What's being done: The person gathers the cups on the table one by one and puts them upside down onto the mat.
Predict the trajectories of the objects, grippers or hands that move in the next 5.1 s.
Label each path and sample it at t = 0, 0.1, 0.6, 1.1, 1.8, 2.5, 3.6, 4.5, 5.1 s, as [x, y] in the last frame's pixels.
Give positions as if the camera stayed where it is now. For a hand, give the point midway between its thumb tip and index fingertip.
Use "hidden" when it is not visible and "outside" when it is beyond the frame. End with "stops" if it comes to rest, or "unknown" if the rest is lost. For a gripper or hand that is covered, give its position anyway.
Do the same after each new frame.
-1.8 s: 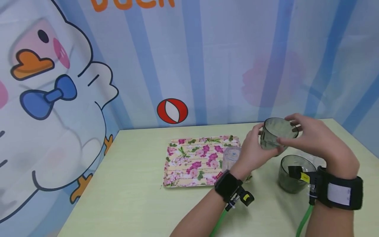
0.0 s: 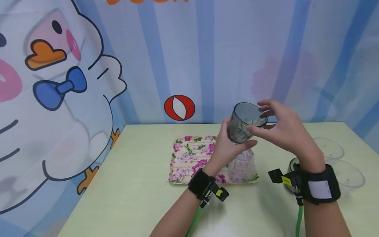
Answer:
smoky green glass cup: [246, 122] [244, 122] [240, 122] [238, 121] [239, 118] [238, 119] [237, 125] [237, 129] [235, 124]
left hand: [239, 126] [237, 125] [232, 124] [229, 122] [226, 120] [226, 120] [225, 123] [228, 128] [222, 123]
right hand: [248, 115] [246, 115] [247, 114] [250, 113] [251, 111] [249, 112] [243, 121] [237, 131] [236, 128]

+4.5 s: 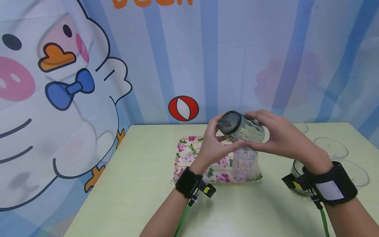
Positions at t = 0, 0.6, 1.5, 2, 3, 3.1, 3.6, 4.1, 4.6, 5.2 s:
smoky green glass cup: [241, 128] [238, 123] [230, 127] [210, 120] [190, 128] [189, 129] [189, 134] [189, 139] stops
left hand: [232, 127] [226, 122] [223, 123] [207, 116] [187, 124] [186, 126] [187, 129] [186, 132] stops
right hand: [241, 130] [240, 127] [233, 130] [212, 114] [189, 125] [188, 126] [188, 131] [187, 134] stops

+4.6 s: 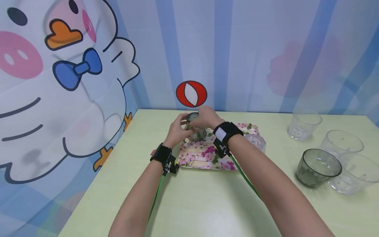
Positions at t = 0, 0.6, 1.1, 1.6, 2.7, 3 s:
left hand: [192, 121] [193, 121] [189, 113] [191, 109] [211, 119] [219, 123]
right hand: [194, 123] [194, 123] [191, 112] [189, 109] [221, 117] [234, 120]

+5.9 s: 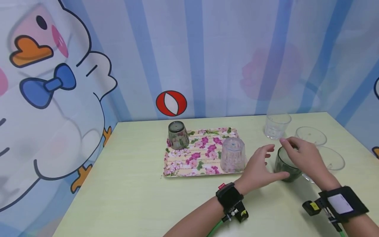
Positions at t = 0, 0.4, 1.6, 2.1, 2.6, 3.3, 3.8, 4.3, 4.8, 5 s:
smoky green glass cup: [289, 165] [288, 164] [289, 162] [287, 160] [282, 155] [262, 146] [246, 138] [238, 131] stops
left hand: [274, 155] [278, 157] [281, 157] [278, 154] [272, 151] [253, 142] [239, 135] [231, 128] stops

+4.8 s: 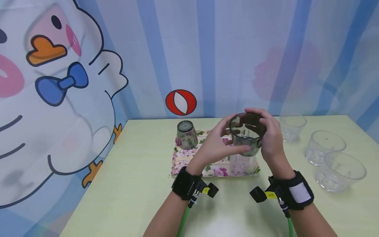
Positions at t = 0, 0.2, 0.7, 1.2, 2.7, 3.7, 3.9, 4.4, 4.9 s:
smoky green glass cup: [248, 134] [250, 133] [253, 132] [254, 128] [247, 123] [242, 121] [241, 121] [237, 119] [235, 118]
left hand: [239, 129] [240, 130] [248, 137] [246, 136] [236, 126] [229, 121] [228, 120] [224, 118] [220, 114]

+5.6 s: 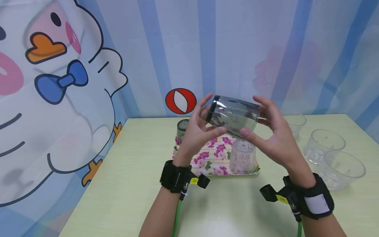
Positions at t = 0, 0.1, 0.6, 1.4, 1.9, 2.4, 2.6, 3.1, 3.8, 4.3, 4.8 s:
smoky green glass cup: [234, 116] [233, 116] [231, 117] [228, 118] [227, 118] [227, 120] [227, 121] [226, 122] [228, 125] [231, 127] [233, 129]
left hand: [214, 109] [214, 109] [211, 109] [209, 108] [209, 108] [210, 109] [211, 109] [212, 110] [216, 113] [220, 116] [224, 119]
right hand: [243, 114] [242, 114] [239, 117] [233, 121] [231, 122] [227, 125] [226, 125] [225, 127] [225, 128] [235, 121] [234, 122]

